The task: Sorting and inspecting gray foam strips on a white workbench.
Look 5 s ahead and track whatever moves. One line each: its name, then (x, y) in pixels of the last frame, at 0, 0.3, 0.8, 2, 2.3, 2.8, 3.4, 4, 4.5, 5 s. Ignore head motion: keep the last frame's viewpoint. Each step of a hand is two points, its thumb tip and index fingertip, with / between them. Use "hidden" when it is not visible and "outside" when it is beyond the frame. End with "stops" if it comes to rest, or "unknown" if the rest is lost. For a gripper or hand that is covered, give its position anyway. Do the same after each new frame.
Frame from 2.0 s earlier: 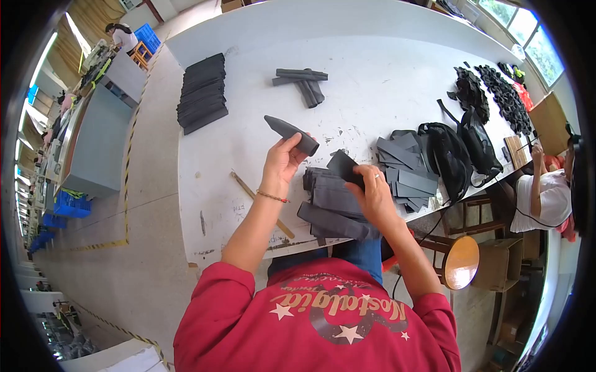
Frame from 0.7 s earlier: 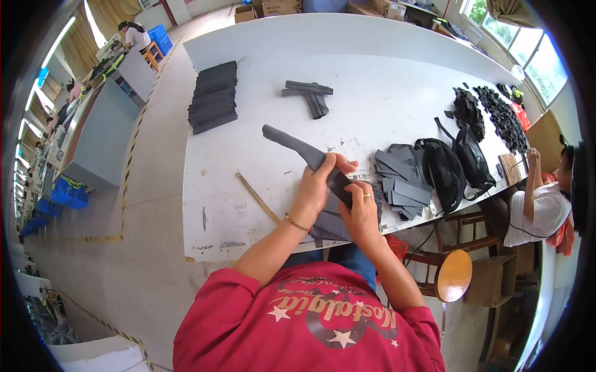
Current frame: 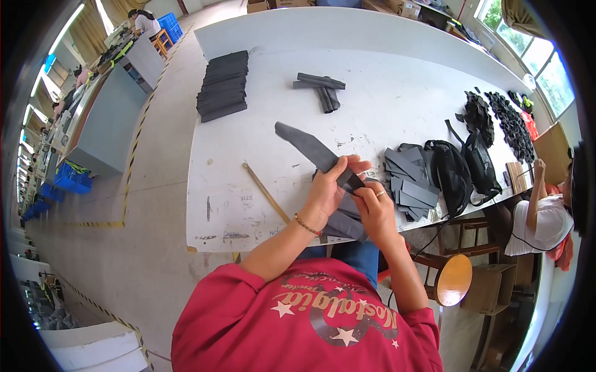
gray fabric sleeve: (317, 154) (326, 150) (324, 156) (357, 198) stops
gray fabric sleeve: (321, 81) (321, 81) (321, 81) (321, 81) (321, 81) (332, 81) (330, 129) (307, 128) (322, 138) (328, 139)
gray fabric sleeve: (308, 85) (308, 85) (308, 85) (308, 85) (308, 85) (315, 102) (324, 126) (299, 125) (281, 124) (281, 124)
gray fabric sleeve: (324, 98) (324, 98) (324, 98) (324, 98) (324, 98) (324, 98) (324, 148) (316, 148) hidden hidden
gray fabric sleeve: (332, 95) (332, 95) (332, 95) (332, 95) (332, 95) (332, 95) (333, 145) (324, 142) hidden hidden
dark flat foam strip: hidden hidden hidden hidden hidden hidden (400, 165) (411, 151) (368, 175) (369, 170)
left hand: (343, 155)/(357, 158) (334, 139)/(349, 138) (336, 149)/(351, 148) (282, 149)/(293, 146) (293, 158)/(297, 158) (325, 80)/(322, 67) (307, 131)/(308, 121) (295, 132)/(291, 133) (321, 137)/(323, 139) (329, 135)/(339, 140)
right hand: (357, 196)/(360, 193) (363, 187)/(368, 186) (359, 186)/(364, 184) (395, 185)/(390, 190) (388, 200)/(393, 196) (409, 179)/(411, 174) (402, 178)/(404, 167) (420, 157)/(419, 150) (365, 187)/(373, 169) (370, 178)/(371, 166)

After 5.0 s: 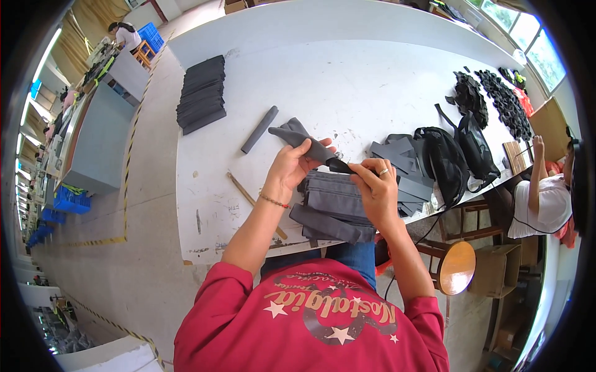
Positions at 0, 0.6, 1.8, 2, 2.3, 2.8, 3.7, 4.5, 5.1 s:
gray fabric sleeve: (303, 144) (289, 135) (299, 148) (298, 151) (298, 150) (280, 142) (299, 150) (336, 205) (336, 205)
left hand: (308, 137)/(319, 141) (322, 139)/(333, 135) (319, 141)/(337, 141) (319, 145)/(340, 147) (318, 144)/(339, 144) (295, 131)/(318, 127) (301, 135)/(321, 128) (244, 126)/(241, 124) (261, 132)/(255, 133)
right hand: (354, 178)/(353, 166) (332, 178)/(343, 155) (348, 179)/(350, 174) (345, 178)/(347, 173) (340, 176)/(342, 172) (336, 174)/(340, 171) (339, 159)/(337, 161) (395, 175)/(399, 170) (394, 160)/(396, 159)

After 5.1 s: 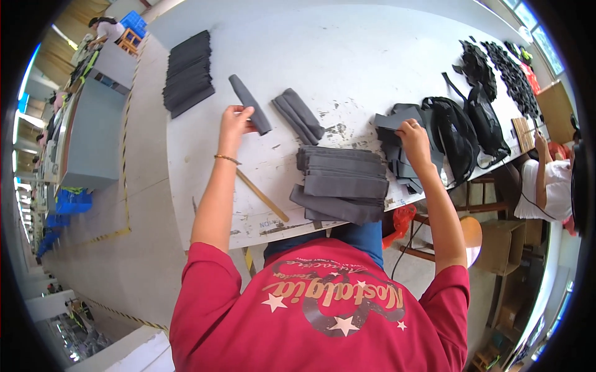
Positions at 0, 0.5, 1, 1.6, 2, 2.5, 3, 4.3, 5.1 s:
gray fabric sleeve: (250, 104) (273, 121) (290, 130) (300, 136) (263, 130) (267, 134) (278, 136) (247, 144) (270, 143)
dark flat foam strip: (396, 123) (349, 150) (353, 159) (368, 152) (332, 160) (330, 155) hidden hidden hidden
left hand: (252, 107)/(246, 108) (279, 117)/(281, 109) (300, 123)/(301, 112) (309, 127)/(314, 115) (320, 129)/(332, 114) (311, 127)/(333, 124) (296, 114)/(316, 107) (268, 127)/(295, 113) (275, 131)/(301, 124)
right hand: (400, 131)/(402, 131) (344, 166)/(358, 154) (348, 171)/(352, 148) (362, 157)/(361, 145) (328, 168)/(335, 139) (331, 171)/(337, 158) (352, 166)/(357, 162) (331, 167)/(327, 159) (335, 147)/(330, 146)

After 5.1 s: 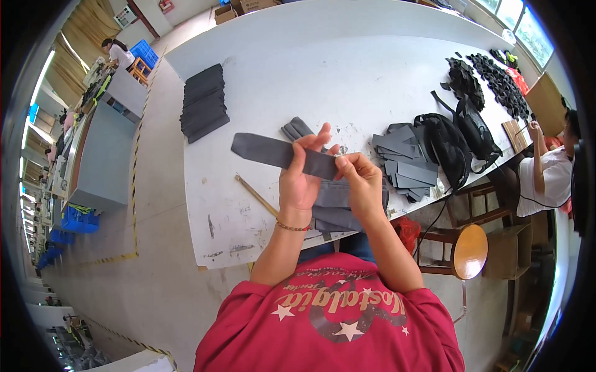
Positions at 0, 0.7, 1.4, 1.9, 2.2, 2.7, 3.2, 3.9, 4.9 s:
gray fabric sleeve: (286, 155) (301, 162) (353, 191) (345, 193) stops
gray fabric sleeve: hidden hidden (300, 143) (300, 144) (288, 141) (282, 145) (292, 148) (304, 149) (306, 146)
dark flat foam strip: hidden hidden hidden (394, 147) (388, 147) (393, 136) (361, 166) (370, 168) (371, 165)
left hand: (290, 147)/(310, 140) (297, 152)/(311, 134) (291, 159)/(291, 157) (301, 150)/(298, 151) (286, 145)/(279, 140) (285, 141)/(289, 143) (307, 146)/(302, 138) (313, 142)/(311, 137) (313, 139)/(317, 140)
right hand: (338, 159)/(335, 159) (340, 169)/(344, 166) (393, 183)/(392, 186) (404, 159)/(406, 153) (390, 158)/(390, 152) (388, 147)/(395, 138) (364, 176)/(364, 152) (358, 172)/(349, 157) (360, 166)/(352, 155)

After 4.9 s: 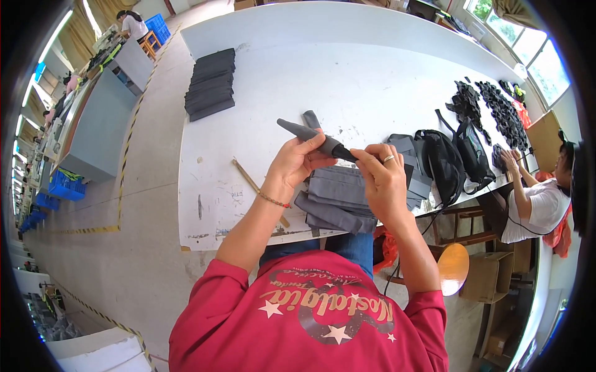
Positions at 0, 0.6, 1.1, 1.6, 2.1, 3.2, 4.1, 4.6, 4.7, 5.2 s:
gray fabric sleeve: (312, 138) (299, 128) (284, 127) (281, 124) (282, 131) (292, 147) (298, 143) (317, 162) (327, 148) (323, 138)
dark flat foam strip: (374, 165) (370, 166) (335, 163) (320, 155) (326, 161) hidden hidden hidden hidden hidden
left hand: (320, 132)/(323, 134) (334, 146)/(319, 125) (324, 140)/(337, 140) (306, 131)/(321, 133) (305, 136)/(321, 140) (307, 145)/(327, 139) (308, 138)/(331, 130) (289, 140)/(298, 134) (294, 142)/(304, 140) (329, 153)/(334, 157)
right hand: (362, 165)/(357, 152) (354, 168)/(350, 146) (332, 175)/(334, 167) (325, 169)/(325, 161) (329, 178)/(333, 169) (336, 180)/(336, 174) (340, 164)/(342, 158) (348, 176)/(356, 176) (351, 174)/(360, 172) (359, 169)/(358, 160)

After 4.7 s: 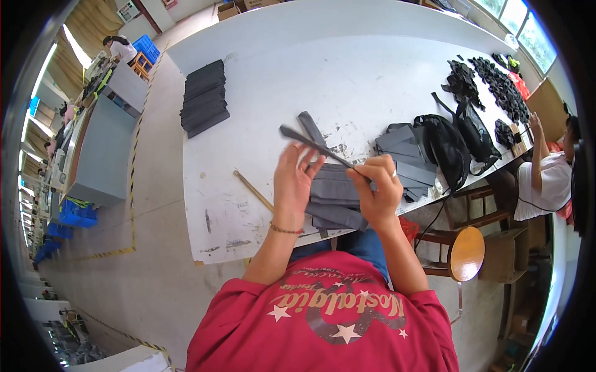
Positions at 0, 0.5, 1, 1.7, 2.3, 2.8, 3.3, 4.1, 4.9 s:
gray fabric sleeve: (321, 150) (318, 139) (309, 152) (332, 140) (353, 145) (355, 146) (329, 160) (349, 184) (349, 199)
gray fabric sleeve: (314, 133) (314, 133) (314, 133) (314, 133) (314, 133) (314, 133) (314, 133) (314, 133) (308, 121)
left hand: (289, 148)/(299, 144) (325, 155)/(330, 157) (305, 140)/(321, 138) (341, 171)/(343, 178) (350, 184)/(351, 191) (350, 190)/(350, 199) (315, 140)/(331, 135) (316, 178)/(314, 176) (302, 132)/(302, 132)
right hand: (349, 173)/(358, 170) (357, 166)/(356, 158) (348, 176)/(353, 167) (355, 174)/(362, 164) (362, 168)/(360, 168) (364, 169)/(363, 170) (348, 177)/(347, 177) (388, 192)/(388, 188) (397, 150)/(394, 146)

